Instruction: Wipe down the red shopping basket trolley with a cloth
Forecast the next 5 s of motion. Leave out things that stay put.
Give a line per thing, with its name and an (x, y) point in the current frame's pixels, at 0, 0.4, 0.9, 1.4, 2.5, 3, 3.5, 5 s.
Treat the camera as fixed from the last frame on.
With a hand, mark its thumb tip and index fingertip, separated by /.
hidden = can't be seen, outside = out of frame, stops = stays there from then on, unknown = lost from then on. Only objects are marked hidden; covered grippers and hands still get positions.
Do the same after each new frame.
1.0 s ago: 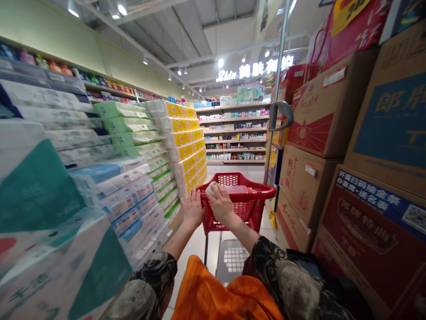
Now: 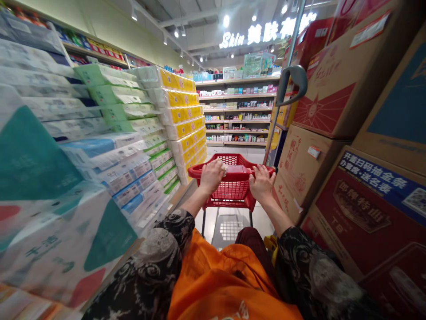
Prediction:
red shopping basket trolley: (229, 182) (228, 185) (221, 181) (220, 181) (222, 179) (221, 179) (222, 181) (211, 178)
white cloth: (222, 167) (237, 169) (243, 169) (214, 167) (214, 168) (202, 165) (203, 162) (236, 174)
left hand: (222, 171)/(221, 164) (234, 171)/(234, 162) (242, 174)/(242, 165) (216, 173)/(216, 163) (214, 171)/(215, 161) (201, 167)/(202, 159) (205, 162)/(204, 160) (232, 182)/(235, 174)
right hand: (252, 175)/(252, 168) (254, 178)/(252, 169) (252, 178)/(249, 167) (244, 179)/(243, 166) (234, 176)/(234, 165) (239, 179)/(236, 166) (240, 181)/(237, 167) (241, 171)/(237, 166)

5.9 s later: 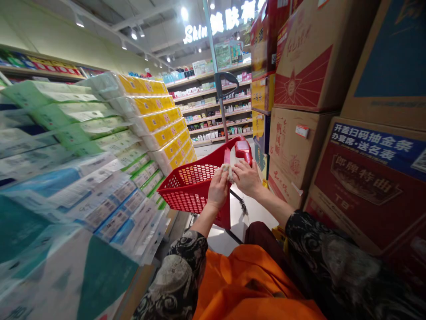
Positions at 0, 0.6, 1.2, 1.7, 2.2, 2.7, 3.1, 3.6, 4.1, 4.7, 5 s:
red shopping basket trolley: (202, 185) (207, 186) (214, 186) (216, 187) (211, 187) (213, 186) (212, 185) (212, 185) (213, 187) (211, 182) (211, 182)
white cloth: (228, 171) (229, 171) (216, 183) (201, 190) (214, 184) (227, 176) (212, 183) (214, 181) (182, 194) (164, 199) (184, 216)
left hand: (223, 182)/(226, 171) (226, 181)/(230, 170) (212, 188)/(215, 180) (196, 198)/(199, 190) (211, 190)/(214, 181) (224, 184)/(228, 175) (210, 188)/(213, 179) (211, 187)/(213, 179) (183, 202)/(181, 194) (169, 226)/(172, 225) (178, 236)/(176, 233)
right hand: (234, 173)/(231, 169) (235, 178)/(232, 168) (236, 173)/(235, 169) (230, 184)/(228, 176) (233, 183)/(229, 174) (242, 177)/(238, 167) (251, 169)/(246, 161) (250, 170)/(244, 162) (214, 189)/(211, 178) (171, 204)/(161, 204) (187, 220)/(180, 220)

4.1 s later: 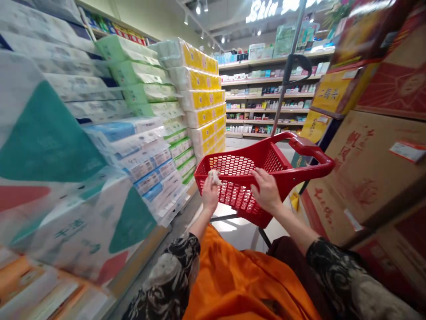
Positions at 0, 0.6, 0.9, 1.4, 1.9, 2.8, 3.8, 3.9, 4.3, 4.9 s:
white cloth: (214, 177) (196, 175) (207, 198) (215, 197) (225, 200) (240, 183) (276, 180) (286, 174) (276, 193) (268, 184)
left hand: (214, 185)/(214, 177) (193, 202)/(196, 202) (198, 214)/(197, 210) (207, 212)/(206, 199) (217, 213)/(217, 199) (233, 212)/(232, 196) (254, 210)/(256, 192) (257, 210)/(258, 192) (256, 211)/(258, 194) (252, 206)/(253, 189)
right hand: (253, 184)/(252, 171) (201, 183)/(192, 179) (209, 202)/(202, 199) (217, 204)/(211, 198) (229, 206)/(221, 200) (245, 193)/(236, 187) (281, 190)/(273, 181) (291, 184)/(283, 174) (285, 202)/(274, 194) (272, 195)/(264, 187)

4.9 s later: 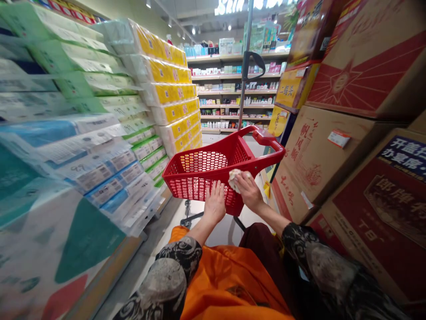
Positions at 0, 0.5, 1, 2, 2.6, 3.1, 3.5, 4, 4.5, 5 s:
red shopping basket trolley: (214, 172) (216, 172) (217, 173) (211, 174) (214, 171) (223, 172) (224, 169) (225, 165) (221, 164) (218, 163)
white cloth: (235, 179) (214, 181) (205, 185) (216, 163) (244, 158) (226, 174) (231, 176) (231, 184) (227, 185) (211, 184)
left hand: (221, 202)/(222, 185) (205, 200)/(204, 183) (194, 200)/(194, 183) (185, 185)/(182, 170) (200, 193)/(197, 175) (198, 203)/(196, 186) (202, 204)/(204, 187) (205, 201)/(206, 184) (199, 199)/(199, 181) (194, 199)/(198, 181)
right hand: (239, 188)/(231, 182) (219, 190)/(211, 184) (208, 193)/(199, 190) (223, 173)/(214, 164) (246, 163)/(241, 159) (231, 179)/(224, 173) (233, 183)/(225, 178) (234, 188)/(228, 182) (230, 189)/(225, 182) (215, 187)/(210, 182)

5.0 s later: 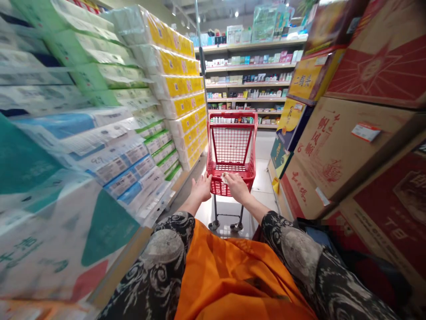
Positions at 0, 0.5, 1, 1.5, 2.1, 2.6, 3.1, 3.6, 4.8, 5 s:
red shopping basket trolley: (231, 157) (232, 159) (232, 159) (232, 159) (237, 156) (240, 158) (243, 157) (242, 160) (230, 161) (230, 161)
white cloth: (225, 179) (222, 199) (230, 199) (238, 200) (233, 192) (222, 186) (225, 182) (256, 177) stops
left hand: (209, 192)/(212, 175) (205, 218)/(204, 199) (222, 217)/(221, 195) (229, 215)/(229, 195) (224, 209)/(224, 190) (216, 203)/(214, 185) (218, 192)/(216, 175) (231, 192)/(231, 178) (231, 192)/(236, 176) (230, 191)/(234, 175)
right hand: (230, 182)/(224, 176) (224, 203)/(216, 198) (232, 206)/(225, 199) (241, 207)/(235, 203) (239, 201)/(231, 195) (226, 196)/(218, 191) (230, 192)/(223, 186) (261, 183)/(257, 174) (261, 185)/(254, 180) (259, 183)/(252, 180)

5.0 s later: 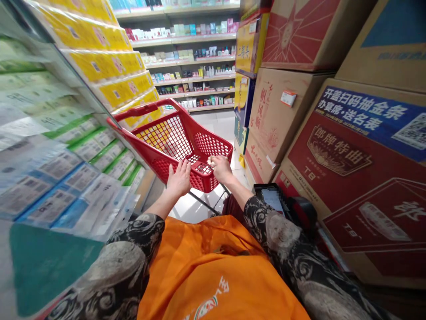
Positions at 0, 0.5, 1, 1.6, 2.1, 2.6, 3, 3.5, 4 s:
red shopping basket trolley: (181, 149) (178, 153) (180, 156) (182, 158) (191, 160) (192, 163) (192, 162) (184, 170) (187, 164)
white cloth: (211, 162) (217, 162) (222, 157) (203, 157) (187, 160) (183, 160) (136, 158) (68, 116) (93, 141)
left hand: (187, 179)/(189, 163) (182, 177)/(185, 160) (178, 169)/(178, 154) (165, 174)/(162, 155) (163, 177)/(162, 158) (143, 176)/(139, 156) (119, 173)/(112, 154) (109, 173)/(87, 150) (122, 189)/(107, 169)
right hand: (214, 164)/(208, 163) (222, 165)/(215, 161) (226, 163)/(223, 153) (207, 161)/(203, 152) (195, 165)/(187, 153) (192, 165)/(181, 154) (145, 164)/(130, 157) (82, 126)/(61, 122) (103, 142)/(76, 136)

